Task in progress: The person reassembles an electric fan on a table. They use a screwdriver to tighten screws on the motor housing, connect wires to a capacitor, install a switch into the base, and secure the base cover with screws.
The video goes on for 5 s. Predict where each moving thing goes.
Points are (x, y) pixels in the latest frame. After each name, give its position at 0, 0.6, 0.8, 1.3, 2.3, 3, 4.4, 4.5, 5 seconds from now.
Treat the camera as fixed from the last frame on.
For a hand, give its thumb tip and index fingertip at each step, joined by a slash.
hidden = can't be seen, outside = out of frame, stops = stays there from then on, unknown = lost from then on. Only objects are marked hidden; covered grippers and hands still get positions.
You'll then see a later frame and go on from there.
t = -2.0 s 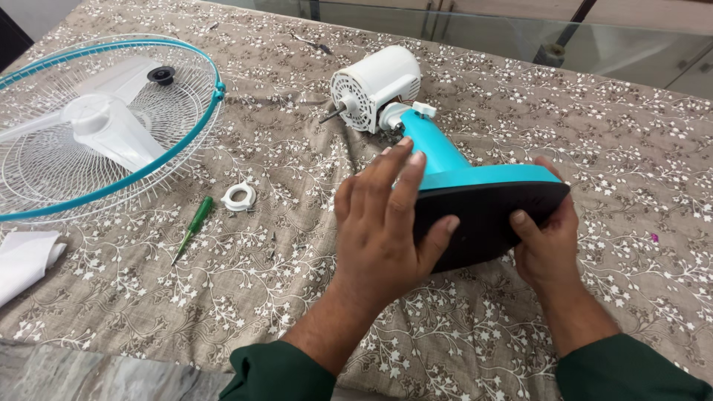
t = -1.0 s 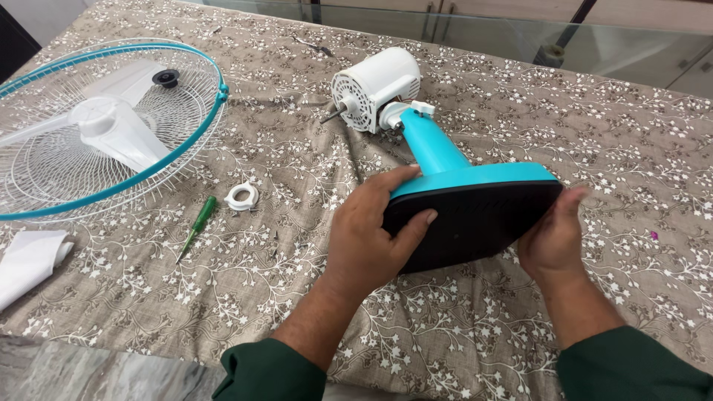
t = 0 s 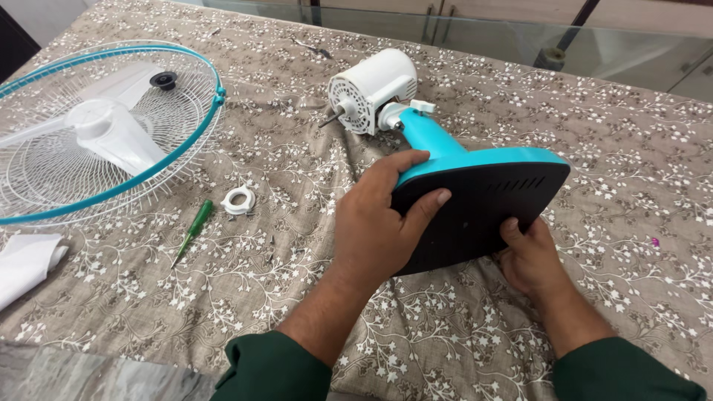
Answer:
turquoise fan body with white motor and black base: (455, 166) (447, 172) (447, 172) (446, 175) (449, 174) (440, 177) (441, 174) (441, 174) (437, 179)
small silver screw: hidden hidden hidden hidden hidden hidden (406, 292) (409, 286) (416, 229)
left hand: (445, 194)/(418, 154) (404, 261)/(378, 229) (400, 261)/(373, 238) (413, 237)/(371, 192) (424, 240)/(382, 194) (401, 270)/(372, 234) (403, 302)/(394, 297) (414, 298)/(402, 295) (382, 235)/(354, 175)
right hand: (509, 218)/(496, 197) (505, 221)/(495, 198) (499, 223)/(494, 201) (542, 188)/(539, 170) (497, 219)/(512, 196) (480, 247)/(492, 202) (417, 313)/(416, 292) (417, 307)/(413, 285) (419, 242)/(422, 234)

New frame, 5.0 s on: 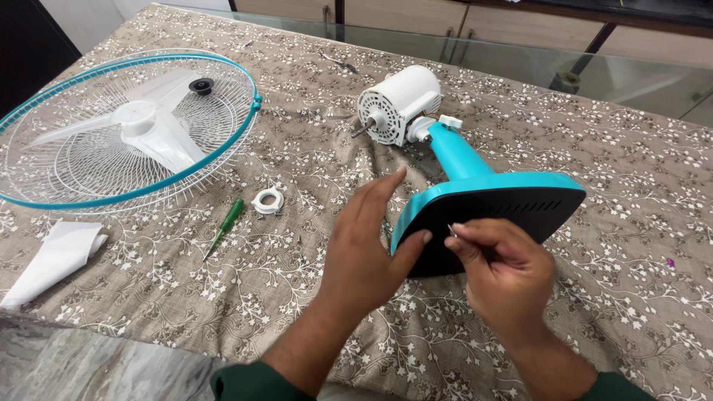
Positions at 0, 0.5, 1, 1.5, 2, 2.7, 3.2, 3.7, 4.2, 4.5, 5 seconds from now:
green-handled screwdriver: (225, 227) (225, 227) (225, 227) (233, 214) (243, 217) (458, 250) (460, 250) (466, 262) (464, 261) stops
small silver screw: (451, 228) (437, 210) (436, 211) (438, 207) stops
left hand: (423, 230)/(401, 173) (418, 229)/(425, 183) (416, 232)/(421, 182) (255, 228)/(237, 208) (226, 220)/(230, 219) (435, 213)/(431, 170) (435, 210)/(435, 181) stops
right hand: (453, 241)/(457, 233) (434, 213)/(448, 210) (428, 218)/(447, 209) (399, 299)/(408, 287) (411, 314)/(415, 275) (466, 271)/(444, 258) (472, 269)/(451, 257) (483, 265)/(452, 264) (476, 253)/(458, 270) (470, 247)/(453, 269) (466, 244)/(455, 259)

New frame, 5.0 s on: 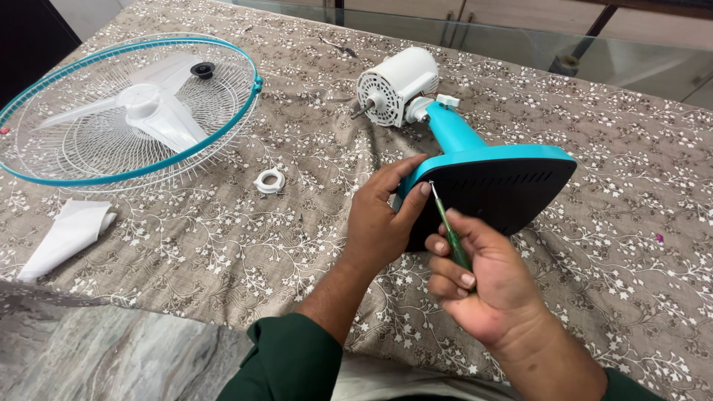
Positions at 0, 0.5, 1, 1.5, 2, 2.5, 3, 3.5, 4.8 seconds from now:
green-handled screwdriver: (451, 234) (449, 235) (453, 235) (451, 233) (452, 233) (456, 236) (454, 232) (446, 230) (410, 284)
left hand: (428, 187)/(424, 156) (428, 188)/(423, 160) (427, 189)/(423, 160) (427, 188)/(420, 160) (427, 185)/(423, 159) (429, 188)/(428, 161) (427, 188)/(425, 161) (426, 193)/(427, 161) (312, 217)/(307, 215)
right hand: (458, 218)/(447, 233) (455, 216)/(439, 232) (457, 215)/(443, 232) (457, 213)/(441, 229) (455, 216)/(444, 229) (447, 215)/(449, 230) (452, 213)/(439, 227) (451, 211)/(440, 229) (389, 290)/(401, 282)

